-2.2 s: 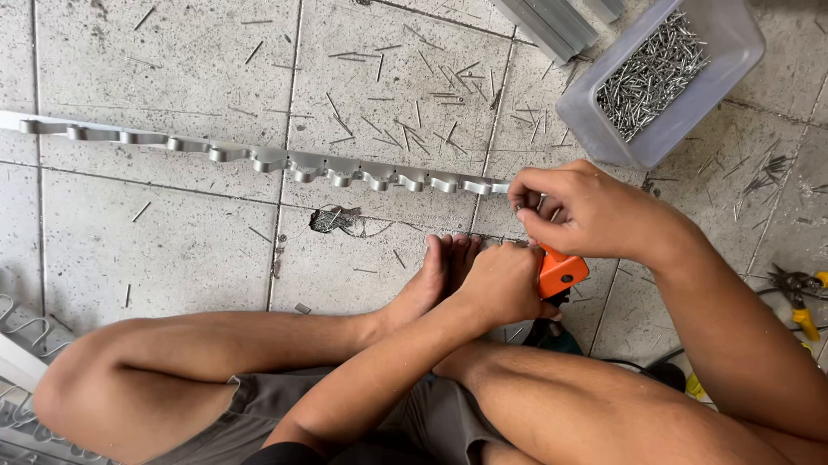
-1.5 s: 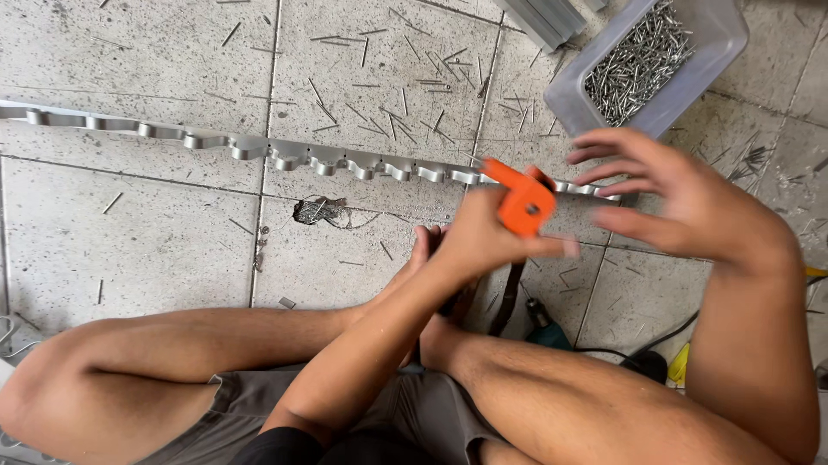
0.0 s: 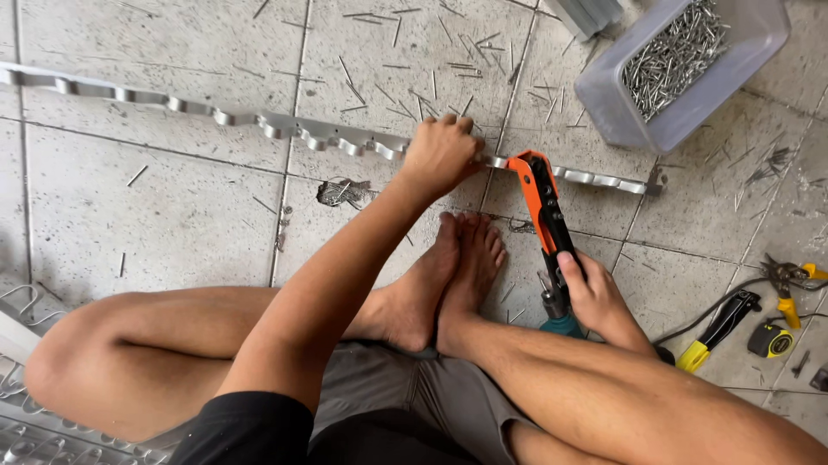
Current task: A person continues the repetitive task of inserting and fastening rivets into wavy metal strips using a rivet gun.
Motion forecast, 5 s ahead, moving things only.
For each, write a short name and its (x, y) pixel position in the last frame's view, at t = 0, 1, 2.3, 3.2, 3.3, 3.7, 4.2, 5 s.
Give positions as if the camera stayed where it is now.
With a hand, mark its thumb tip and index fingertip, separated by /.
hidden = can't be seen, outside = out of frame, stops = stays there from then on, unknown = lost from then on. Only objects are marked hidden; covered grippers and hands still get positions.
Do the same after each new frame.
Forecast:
orange and black rivet gun: (549, 232) (541, 230) (536, 237) (557, 173) (530, 169) (505, 186) (518, 212) (567, 263)
wavy metal strip: (313, 136) (318, 160) (341, 157) stops
left hand: (477, 169)/(473, 152) (552, 162)/(548, 190) (543, 164)/(548, 195) (572, 168)/(560, 136) (538, 157)/(521, 130) (515, 184)/(495, 161) (541, 218)/(494, 198) (561, 273)/(540, 237)
right hand: (558, 254)/(553, 276) (522, 292)/(522, 276) (510, 287)/(512, 268) (657, 132)/(647, 146) (670, 79)/(661, 67) (618, 64)/(630, 53) (642, 112)/(650, 89) (574, 187)/(536, 160)

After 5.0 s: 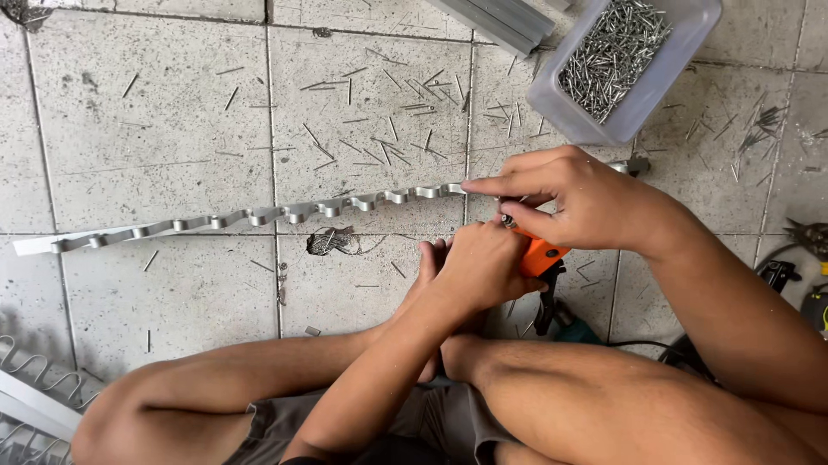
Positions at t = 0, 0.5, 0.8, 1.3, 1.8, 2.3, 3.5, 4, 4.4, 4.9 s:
orange and black rivet gun: (545, 271) (544, 271) (550, 272) (584, 272) (542, 219) (499, 240) stops
wavy metal strip: (336, 205) (336, 205) (336, 205) (336, 205) (336, 205) (336, 205) (328, 204) (319, 205) (309, 209) (309, 209)
small silver rivet: (501, 209) (498, 210) (505, 213) (544, 215) (450, 185) hidden hidden hidden hidden hidden
left hand: (541, 283)/(514, 251) (545, 284)/(522, 236) (549, 286)/(531, 235) (571, 292)/(564, 250) (570, 211)/(529, 216) (504, 200)/(497, 180) (488, 200)/(489, 177) (491, 197)/(495, 192) (488, 195)/(499, 200) (485, 196)/(498, 205)
right hand: (506, 205)/(460, 189) (502, 205)/(455, 181) (509, 214)/(468, 185) (547, 215)/(515, 182) (595, 311)/(556, 227) (492, 292)/(522, 292) (508, 255)/(525, 276) (499, 244)/(506, 263) (484, 255)/(509, 289) (487, 263)/(514, 296)

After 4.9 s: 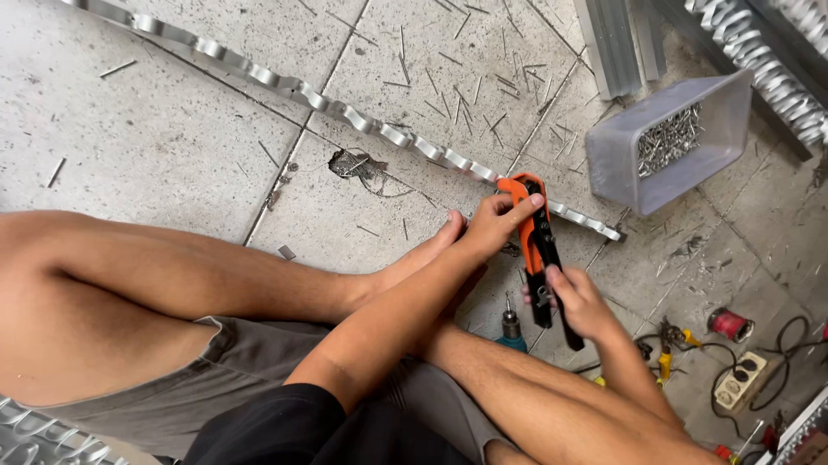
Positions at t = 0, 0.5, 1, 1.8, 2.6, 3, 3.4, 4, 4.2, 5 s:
orange and black rivet gun: (540, 245) (533, 246) (539, 243) (528, 249) (534, 247) (522, 247) (526, 251) (526, 250) (524, 248) (573, 230)
wavy metal strip: (358, 120) (358, 120) (358, 120) (367, 119) (364, 121) (362, 118) (365, 116) (359, 123) (365, 118) (385, 127)
left hand: (541, 203)/(538, 215) (544, 207)/(539, 217) (511, 209)/(499, 188) (499, 234)/(483, 182) (544, 191)/(539, 218) (542, 191)/(536, 220) (545, 193)/(537, 217) (534, 195)/(528, 215) (540, 190)/(533, 216) (599, 251)/(585, 219)
right hand: (530, 265)/(530, 302) (539, 261)/(516, 272) (535, 259)/(533, 296) (520, 262)/(524, 297) (585, 276)/(564, 291) (485, 293)/(491, 300) (504, 302)/(512, 300) (526, 315)/(517, 288) (482, 296)/(493, 294) (621, 325)/(620, 337)

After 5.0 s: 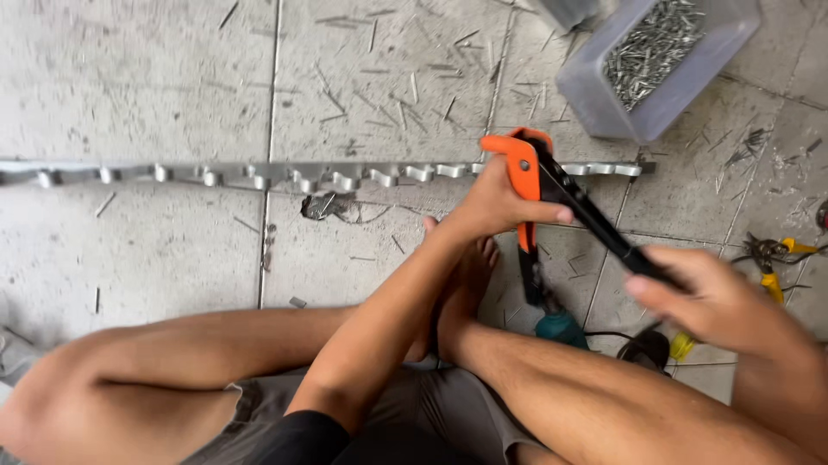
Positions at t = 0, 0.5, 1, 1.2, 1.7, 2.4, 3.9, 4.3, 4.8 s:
orange and black rivet gun: (543, 200) (478, 229) (520, 261) (528, 278) (540, 286) (562, 280) (532, 248) (421, 303) (527, 252)
wavy metal strip: (310, 174) (361, 171) (391, 166) (391, 166) (391, 166) (391, 166) (391, 166) (435, 166) (342, 184)
small silver rivet: hidden hidden hidden hidden hidden (553, 228) (519, 122) (527, 138) (540, 164)
left hand: (570, 217)/(549, 185) (482, 216)/(461, 203) (543, 282)/(523, 253) (540, 298)/(524, 274) (545, 316)/(518, 288) (550, 304)/(531, 274) (517, 280)/(503, 246) (445, 314)/(405, 285) (498, 276)/(496, 257)
right hand: (631, 285)/(637, 297) (527, 185)/(525, 164) (660, 68)/(654, 67) (607, 65)/(614, 55) (671, 65)/(677, 76) (555, 216)/(549, 217) (524, 123)/(506, 112) (362, 135)/(351, 131) (472, 158)/(460, 146)

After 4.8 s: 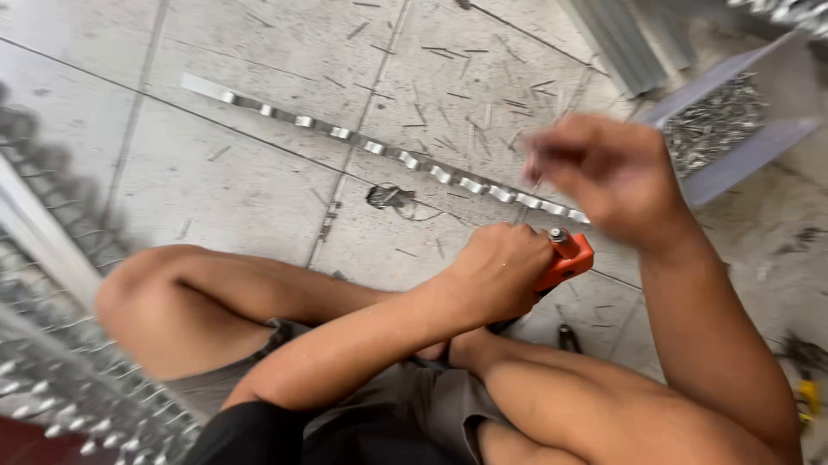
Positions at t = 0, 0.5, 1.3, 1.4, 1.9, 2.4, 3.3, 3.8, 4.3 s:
orange and black rivet gun: (559, 269) (586, 267) (629, 207) (624, 233) (555, 259) (553, 258) (566, 261) (565, 262) (567, 255)
wavy metal strip: (427, 168) (427, 168) (427, 168) (427, 168) (417, 160) (413, 161) (429, 178) (436, 181) (465, 187)
small silver rivet: (588, 185) (599, 209) (537, 149) (547, 169) hidden hidden hidden hidden hidden
left hand: (528, 285)/(530, 268) (557, 272)/(574, 251) (680, 203)/(666, 166) (661, 220)/(652, 187) (579, 229)/(568, 199) (572, 222)/(569, 205) (581, 201)/(583, 227) stops
right hand: (535, 160)/(527, 148) (597, 213)/(588, 192) (646, 313)/(654, 216) (596, 337)/(598, 256) (556, 298)/(559, 302) (571, 284)/(552, 290) (546, 310)/(562, 320) (544, 299)/(550, 312) (544, 294)/(560, 306)

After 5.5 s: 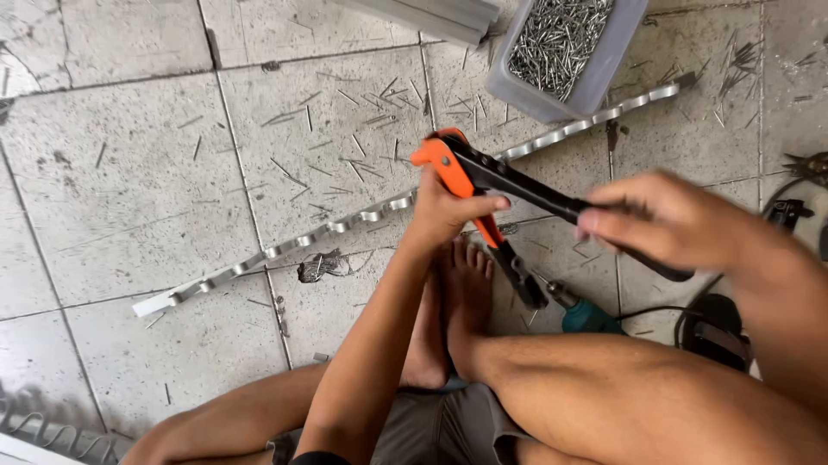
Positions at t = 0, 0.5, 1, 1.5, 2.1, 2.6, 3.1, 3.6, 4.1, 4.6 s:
orange and black rivet gun: (498, 200) (426, 218) (499, 249) (503, 261) (533, 258) (541, 260) (545, 259) (489, 227) (472, 233) (477, 236)
wavy metal strip: (420, 196) (420, 196) (420, 196) (420, 196) (420, 196) (420, 196) (420, 196) (420, 196) (328, 233) (362, 222)
small silver rivet: hidden hidden hidden hidden (487, 163) (458, 224) (463, 224) (406, 197) hidden hidden
left hand: (507, 202)/(485, 176) (428, 210)/(407, 203) (519, 270)/(490, 231) (515, 284)/(477, 254) (529, 282)/(497, 258) (529, 278)/(518, 250) (530, 280)/(520, 245) (481, 191)/(473, 198) (459, 198)/(468, 187) (446, 192)/(471, 177)
right hand: (585, 225)/(599, 255) (538, 65)/(539, 55) (541, 25)/(540, 19) (531, 73)/(533, 67) (482, 179)/(484, 157) (457, 224)/(428, 207) (467, 230)/(435, 215) (521, 310)/(506, 260) (499, 288)/(520, 274) (496, 292)/(524, 287)

